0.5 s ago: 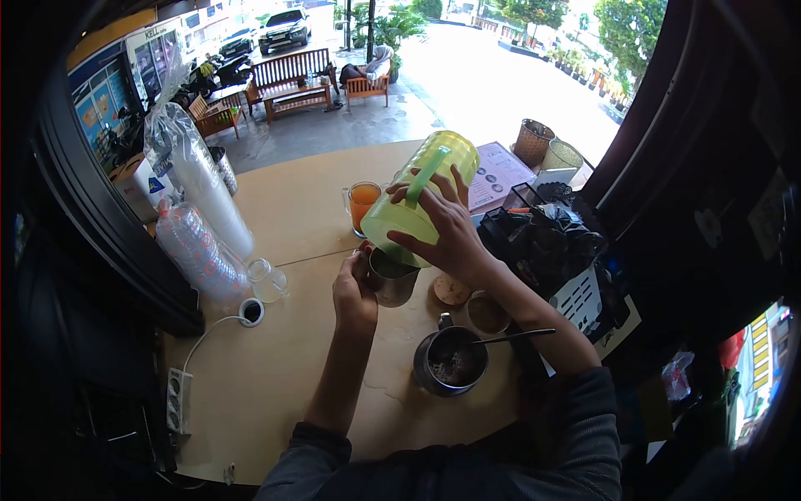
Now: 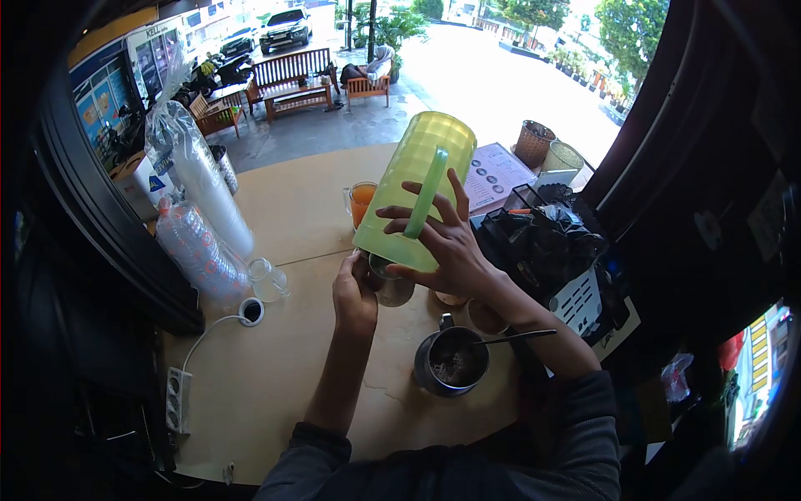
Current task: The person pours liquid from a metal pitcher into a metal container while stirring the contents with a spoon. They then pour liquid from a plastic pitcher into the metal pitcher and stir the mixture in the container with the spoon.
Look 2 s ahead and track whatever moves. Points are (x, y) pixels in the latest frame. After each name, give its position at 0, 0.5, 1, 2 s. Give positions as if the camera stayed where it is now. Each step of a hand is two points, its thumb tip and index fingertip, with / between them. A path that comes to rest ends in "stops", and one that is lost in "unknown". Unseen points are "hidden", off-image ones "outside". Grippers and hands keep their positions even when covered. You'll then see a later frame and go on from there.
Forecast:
green plastic pitcher: (417, 190) (428, 203) (434, 220) (447, 223)
small metal pitcher with spout: (390, 283) (384, 270) (381, 270) (393, 284)
right hand: (388, 268)/(393, 229) (456, 169)/(446, 169) (462, 181)/(450, 188) (575, 306)/(510, 290)

